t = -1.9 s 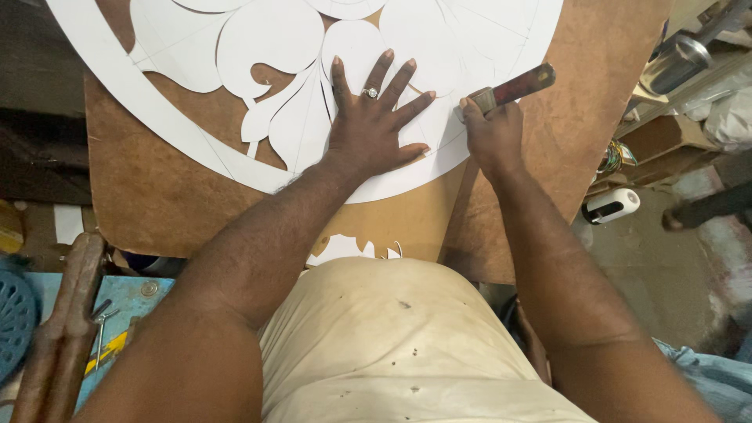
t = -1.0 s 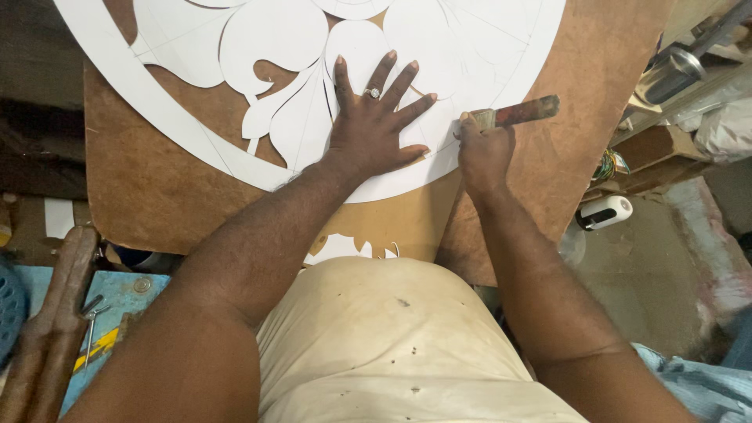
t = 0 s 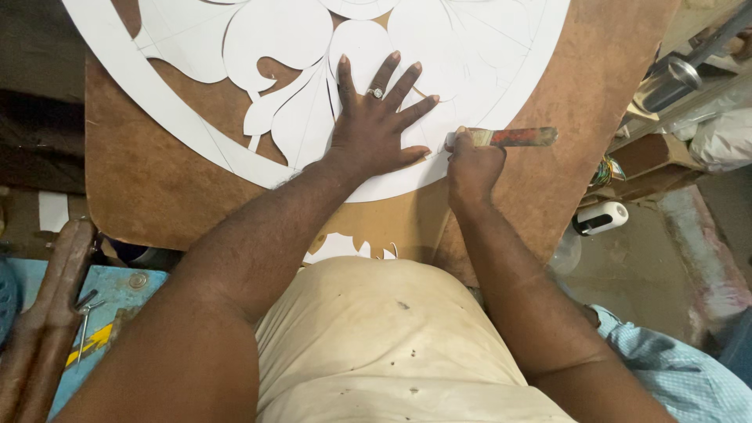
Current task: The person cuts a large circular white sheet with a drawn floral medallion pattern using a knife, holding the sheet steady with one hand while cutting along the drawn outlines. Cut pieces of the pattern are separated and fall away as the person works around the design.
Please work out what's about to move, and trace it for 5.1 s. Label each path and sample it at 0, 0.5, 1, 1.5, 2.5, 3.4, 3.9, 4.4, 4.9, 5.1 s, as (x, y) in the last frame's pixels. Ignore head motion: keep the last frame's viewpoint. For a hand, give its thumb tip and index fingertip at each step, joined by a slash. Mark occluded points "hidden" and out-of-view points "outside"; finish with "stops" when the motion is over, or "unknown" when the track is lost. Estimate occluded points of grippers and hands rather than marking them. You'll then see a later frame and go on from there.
red-handled cutting knife: (502, 137) (498, 140) (496, 142) (492, 143) (481, 151) (547, 136) (545, 135) (478, 185) (463, 189) (456, 188)
round white sheet with floral pattern: (343, 51) (343, 51) (343, 51) (343, 51) (343, 51) (343, 51) outside outside outside outside
left hand: (427, 152)/(433, 98) (427, 153)/(433, 98) (426, 153)/(434, 98) (426, 153)/(434, 97) (425, 154)/(432, 98) (419, 153)/(426, 97) (412, 164)/(424, 106) (367, 131)/(407, 81) (385, 144)/(410, 84) (382, 136)/(408, 83)
right hand: (462, 131)/(452, 142) (458, 133)/(449, 143) (455, 136)/(447, 144) (451, 140)/(443, 149) (445, 152)/(445, 155) (514, 110)/(502, 119) (510, 120)/(498, 121) (445, 182)/(435, 183) (431, 183)/(419, 188) (426, 182)/(414, 186)

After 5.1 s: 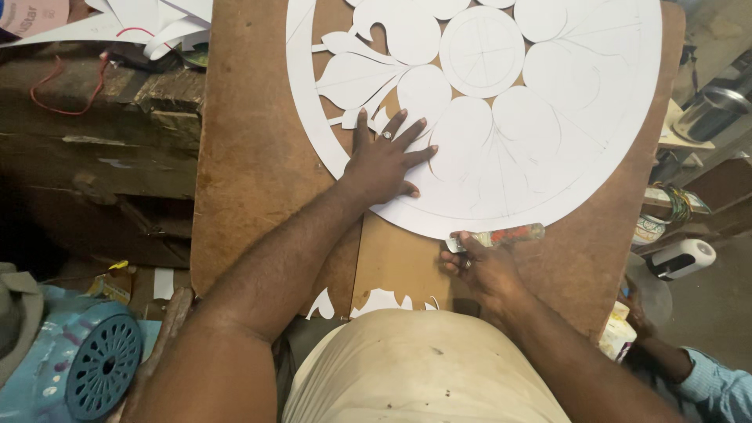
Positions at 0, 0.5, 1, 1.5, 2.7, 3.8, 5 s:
red-handled cutting knife: (495, 237) (493, 225) (696, 281) (733, 298) (525, 169) (521, 166) (516, 172)
round white sheet with floral pattern: (479, 61) (481, 61) (473, 105) stops
left hand: (415, 198)/(433, 151) (436, 206)/(445, 173) (442, 212)/(437, 166) (441, 212)/(436, 163) (450, 215)/(443, 163) (456, 223)/(446, 161) (455, 223)/(445, 161)
right hand: (464, 234)/(454, 239) (460, 223)/(448, 227) (682, 263)/(712, 227) (724, 255)/(701, 249) (486, 164)/(483, 169) (486, 162)/(483, 166) (480, 174)/(478, 180)

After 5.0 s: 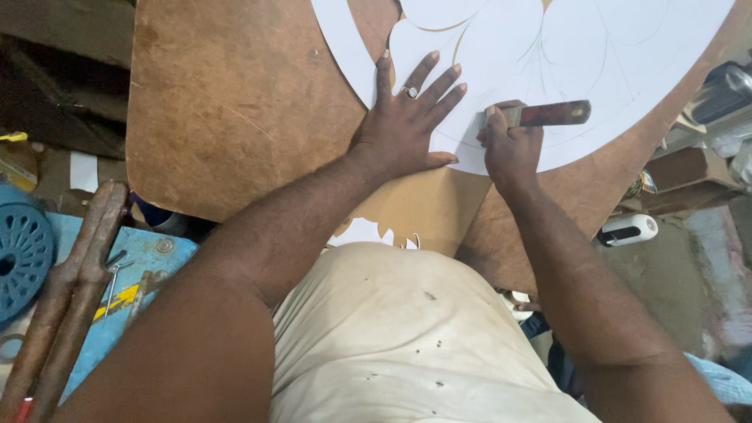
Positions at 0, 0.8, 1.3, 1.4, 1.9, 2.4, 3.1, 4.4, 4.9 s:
red-handled cutting knife: (533, 115) (526, 129) (520, 134) (524, 131) (537, 83) (562, 87) (489, 199) (505, 170) (501, 169)
round white sheet with floral pattern: (529, 28) (529, 28) (529, 28) (529, 28) (529, 28) (529, 28) outside (600, 12) (600, 12)
left hand: (452, 161)/(459, 86) (452, 162)/(460, 87) (452, 161)/(460, 86) (450, 162)/(460, 87) (449, 162)/(458, 88) (450, 161)/(459, 87) (414, 137)/(452, 70) (444, 111)/(457, 63) (443, 109)/(455, 64)
right hand: (494, 110)/(487, 116) (486, 127)/(484, 131) (485, 137)/(485, 138) (484, 136)/(484, 137) (493, 89)/(492, 97) (516, 79)/(509, 86) (465, 164)/(470, 144) (470, 156)/(467, 148) (467, 156)/(463, 150)

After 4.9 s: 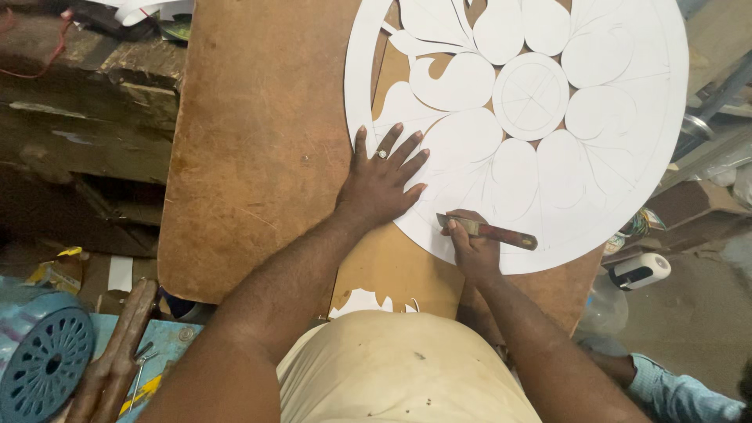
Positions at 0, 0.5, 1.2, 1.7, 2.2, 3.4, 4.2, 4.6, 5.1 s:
red-handled cutting knife: (486, 230) (487, 230) (484, 167) (481, 156) (477, 159) (480, 126) (478, 125) stops
round white sheet with floral pattern: (530, 96) (530, 96) (530, 96) (530, 96) (530, 96) (541, 109) stops
left hand: (421, 187)/(425, 150) (421, 185)/(425, 149) (425, 187)/(428, 150) (425, 188)/(428, 151) (427, 189)/(427, 149) (419, 182)/(407, 130) (420, 180)/(410, 133) stops
right hand: (453, 222)/(450, 217) (453, 221)/(450, 216) (451, 166)/(449, 172) (447, 163)/(447, 169) (447, 170)/(448, 170) (445, 131)/(443, 139) stops

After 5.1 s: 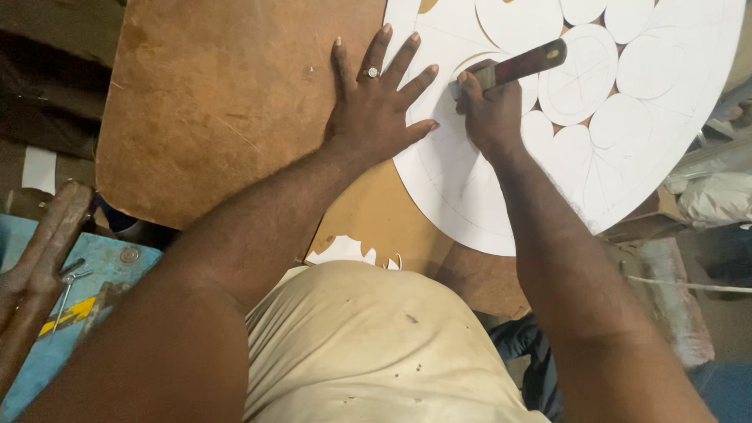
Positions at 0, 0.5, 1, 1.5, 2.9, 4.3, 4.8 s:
red-handled cutting knife: (508, 71) (509, 72) (506, 77) (504, 82) (529, 91) (514, 38) (513, 29)
left hand: (431, 127)/(432, 67) (434, 127)/(433, 66) (435, 125)/(434, 66) (435, 126)/(433, 67) (428, 123)/(416, 54) (418, 159)/(417, 77) (417, 158)/(413, 71)
right hand: (467, 75)/(462, 80) (465, 80)/(461, 86) (464, 85)/(461, 92) (468, 93)/(464, 99) (483, 87)/(478, 89) (471, 30)/(463, 43) (469, 22)/(454, 45)

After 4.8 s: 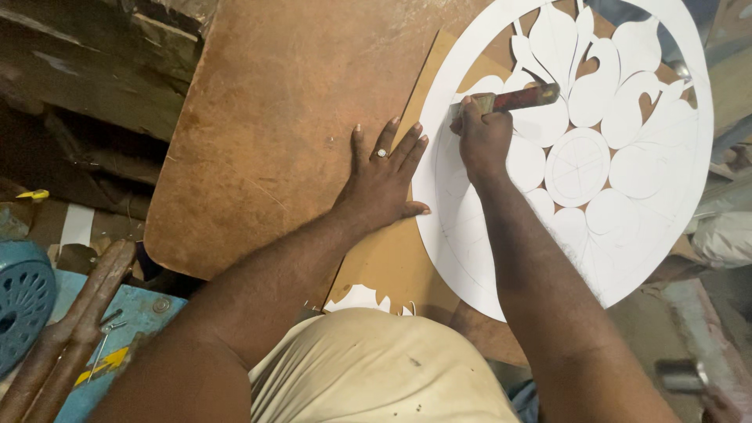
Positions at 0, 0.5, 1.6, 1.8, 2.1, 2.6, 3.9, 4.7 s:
red-handled cutting knife: (505, 102) (507, 93) (505, 97) (504, 99) (503, 101) (502, 107) (496, 125) (490, 143)
right hand: (467, 97)/(455, 116) (466, 93)/(458, 113) (464, 96)/(459, 104) (463, 98)/(458, 109) (462, 102)/(457, 114) (461, 108)/(457, 117) (457, 131)/(454, 139) (452, 150)/(450, 155)

